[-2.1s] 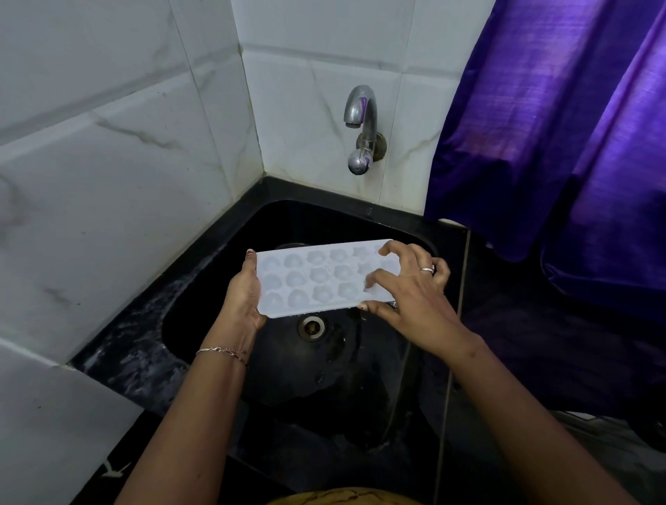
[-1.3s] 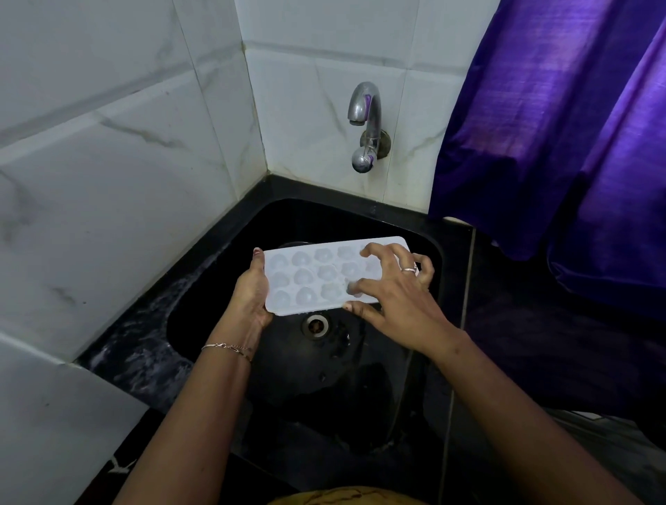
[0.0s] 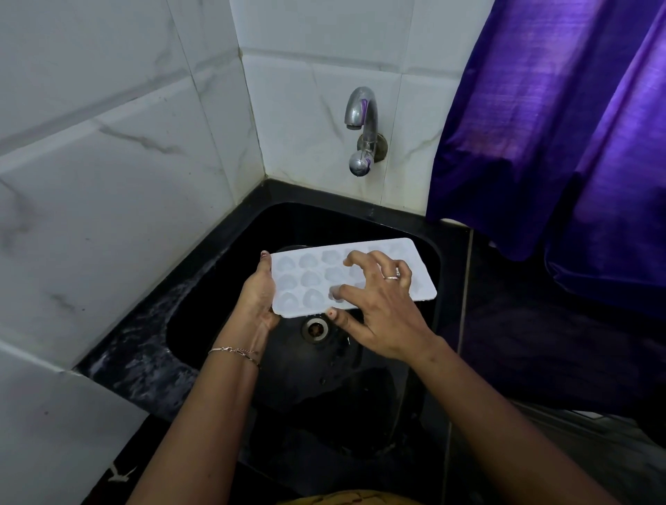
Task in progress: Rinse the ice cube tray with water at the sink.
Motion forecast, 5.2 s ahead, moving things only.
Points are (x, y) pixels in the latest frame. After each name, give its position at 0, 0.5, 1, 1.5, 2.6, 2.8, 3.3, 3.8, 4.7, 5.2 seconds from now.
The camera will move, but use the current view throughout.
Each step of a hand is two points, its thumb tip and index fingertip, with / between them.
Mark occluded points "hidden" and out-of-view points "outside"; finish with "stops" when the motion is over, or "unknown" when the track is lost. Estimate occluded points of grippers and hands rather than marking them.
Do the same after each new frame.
white ice cube tray: (349, 277) (351, 276) (356, 275) (357, 275) (359, 279) (350, 281) (322, 279) (315, 274) (314, 269) (317, 260)
left hand: (269, 251)/(300, 263) (271, 247)/(300, 259) (272, 245)/(300, 258) (275, 244)/(304, 258) (276, 250)/(303, 267) (269, 255)/(297, 268) (249, 248)/(276, 260) (242, 239)/(271, 253) (246, 228)/(273, 243) (250, 216)/(276, 230)
right hand: (326, 304)/(334, 301) (339, 293)/(332, 293) (314, 300)/(318, 304) (316, 298)/(319, 301) (285, 326)/(293, 310) (318, 291)/(324, 258) (389, 256)/(390, 247) (381, 268)/(374, 247) (379, 272)/(376, 252) (378, 267)/(379, 252)

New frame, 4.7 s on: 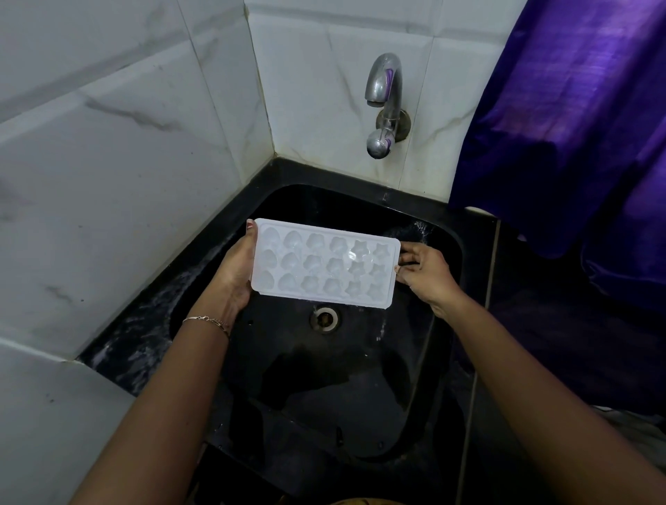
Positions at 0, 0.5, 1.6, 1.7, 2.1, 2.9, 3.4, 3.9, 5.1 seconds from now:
white ice cube tray: (325, 263) (328, 255) (328, 223) (330, 221) (327, 215) (324, 209) (313, 204) (318, 209) (398, 266)
left hand: (251, 218)/(281, 233) (255, 205)/(283, 220) (244, 174)/(281, 192) (242, 174)/(279, 189) (235, 168)/(269, 174) (215, 161)/(247, 187) (208, 202)/(221, 196) (222, 220)/(241, 194) (311, 219)/(330, 243)
right hand: (396, 268)/(393, 245) (395, 263)/(396, 247) (412, 240)/(416, 221) (413, 238)/(419, 221) (413, 236)/(418, 219) (424, 220)/(421, 203) (418, 221)/(409, 191) (420, 243)/(410, 195) (481, 276)/(497, 277)

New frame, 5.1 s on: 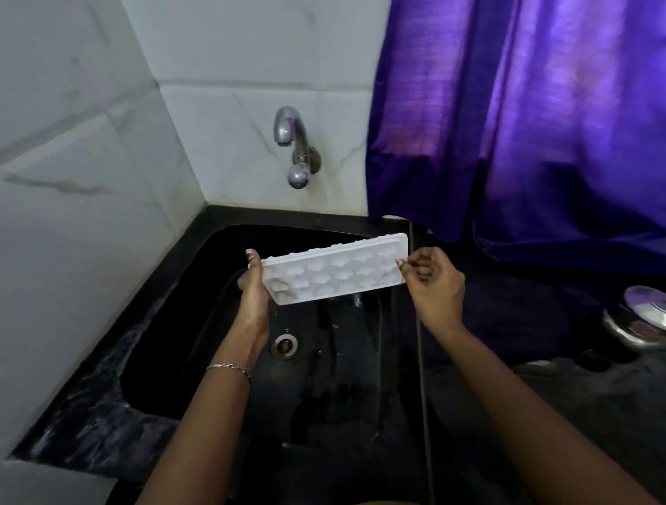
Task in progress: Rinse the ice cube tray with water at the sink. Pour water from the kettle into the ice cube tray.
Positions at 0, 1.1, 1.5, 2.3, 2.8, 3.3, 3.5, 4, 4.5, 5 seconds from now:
white ice cube tray: (335, 269) (519, 348) (510, 347) (509, 348) (516, 349) stops
small steel kettle: (639, 318) (639, 318) (639, 318) (641, 326) (639, 335) (633, 332) (633, 330) (631, 327) stops
left hand: (252, 244)/(275, 265) (458, 345)/(449, 326) (453, 342)/(440, 328) (457, 342)/(446, 330) (459, 340)/(451, 341) stops
right hand: (399, 261)/(411, 259) (594, 368)/(593, 360) outside outside outside (665, 310)/outside (663, 309)/outside (659, 304)/outside (651, 300)/outside (653, 299)/outside

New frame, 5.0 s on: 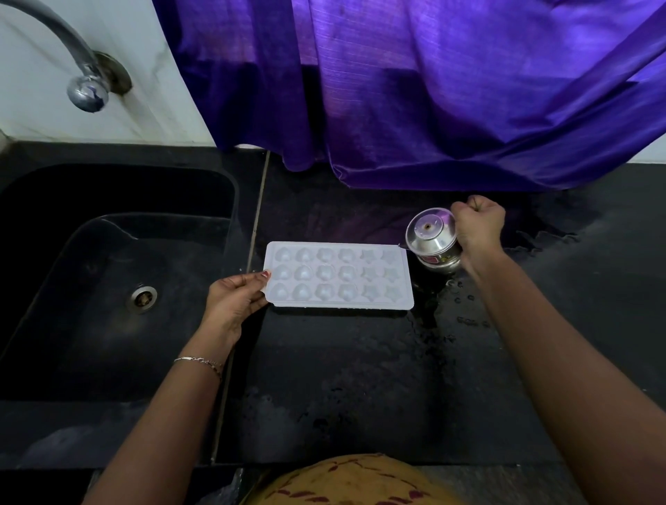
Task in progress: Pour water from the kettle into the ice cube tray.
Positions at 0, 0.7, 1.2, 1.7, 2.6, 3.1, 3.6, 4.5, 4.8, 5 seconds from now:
small steel kettle: (434, 239) (432, 240) (430, 240) (425, 228) (410, 226) (410, 227) (407, 223) (390, 218) stops
right hand: (455, 213)/(471, 213) (452, 215)/(468, 213) (450, 215)/(464, 213) (449, 205)/(466, 205) (426, 196)/(443, 196) (426, 197)/(442, 197) (428, 193)/(447, 194) (402, 186)/(417, 187) stops

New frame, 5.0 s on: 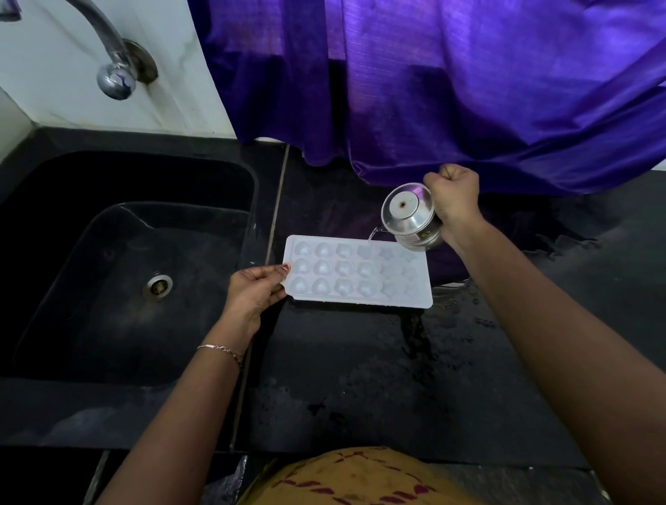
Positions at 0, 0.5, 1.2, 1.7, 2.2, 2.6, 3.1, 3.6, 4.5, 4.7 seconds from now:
small steel kettle: (412, 216) (393, 217) (390, 213) (378, 213) (362, 214) (364, 212) (353, 211) (339, 212) (350, 212) (374, 218)
right hand: (426, 185)/(445, 184) (405, 186)/(421, 185) (402, 180)/(418, 180) (393, 179)/(408, 180) (372, 179)/(387, 181) (373, 176)/(389, 178) (366, 178)/(380, 177) (345, 176)/(358, 178) (365, 179)/(380, 179) (391, 189)/(412, 190)

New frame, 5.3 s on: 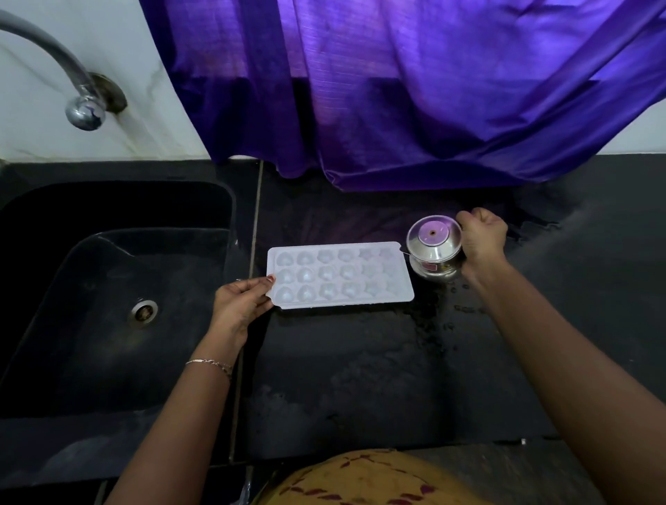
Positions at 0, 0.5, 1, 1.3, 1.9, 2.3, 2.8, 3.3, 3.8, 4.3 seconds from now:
small steel kettle: (434, 247) (434, 251) (433, 244) (434, 243) (436, 237) (429, 242) (414, 235) (413, 230) (412, 229) (396, 234)
right hand: (455, 222)/(478, 225) (454, 226)/(470, 228) (452, 219)/(466, 219) (452, 217)/(466, 219) (454, 211)/(469, 213) (450, 218)/(468, 218) (429, 205)/(445, 207) (427, 201)/(444, 203) (427, 199)/(444, 200) (412, 203)/(429, 205)

